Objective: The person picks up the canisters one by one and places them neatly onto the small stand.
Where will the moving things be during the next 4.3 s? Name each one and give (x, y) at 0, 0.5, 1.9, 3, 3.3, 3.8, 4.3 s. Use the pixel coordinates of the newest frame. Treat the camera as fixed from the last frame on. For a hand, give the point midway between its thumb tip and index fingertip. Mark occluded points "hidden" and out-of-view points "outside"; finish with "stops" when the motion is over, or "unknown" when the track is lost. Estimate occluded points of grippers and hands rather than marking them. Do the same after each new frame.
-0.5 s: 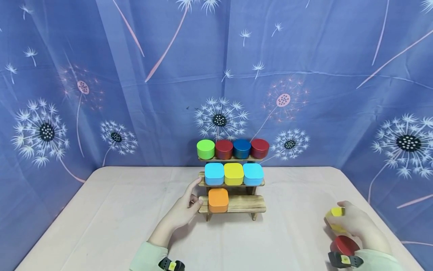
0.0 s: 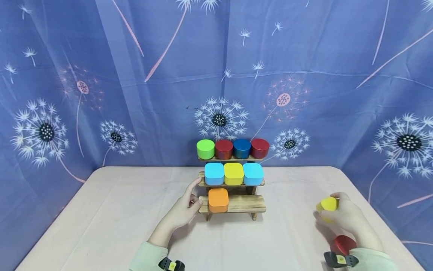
yellow square canister: hidden (320, 202) (285, 199) (258, 203) (252, 206) (244, 206) (244, 208)

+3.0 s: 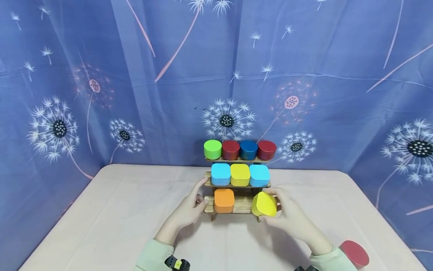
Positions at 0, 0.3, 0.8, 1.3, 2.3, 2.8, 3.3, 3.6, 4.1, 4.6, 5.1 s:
yellow square canister: (265, 205) (258, 207) (250, 207) (250, 210) (244, 202) stops
right hand: (264, 204) (257, 207) (250, 209) (255, 209) (249, 203) (250, 203) (260, 203) (269, 204) (283, 206) (295, 207) (308, 209)

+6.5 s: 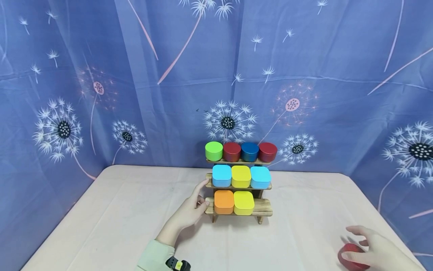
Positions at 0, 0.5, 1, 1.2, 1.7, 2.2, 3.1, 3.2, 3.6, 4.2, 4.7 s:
red round canister: (353, 257) (352, 256) (348, 247) (345, 241) (337, 228) (328, 220) (314, 211) (311, 209) (303, 206) (292, 202) (281, 201)
right hand: (348, 239) (347, 252) (345, 242) (342, 237) (333, 225) (324, 216) (310, 207) (308, 207) (300, 203) (289, 200) (280, 200)

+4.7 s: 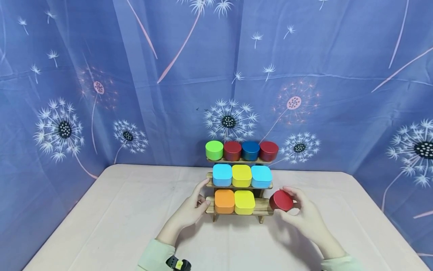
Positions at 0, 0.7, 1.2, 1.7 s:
red round canister: (281, 202) (269, 205) (267, 206) hidden
right hand: (281, 200) (269, 203) (275, 204) unknown

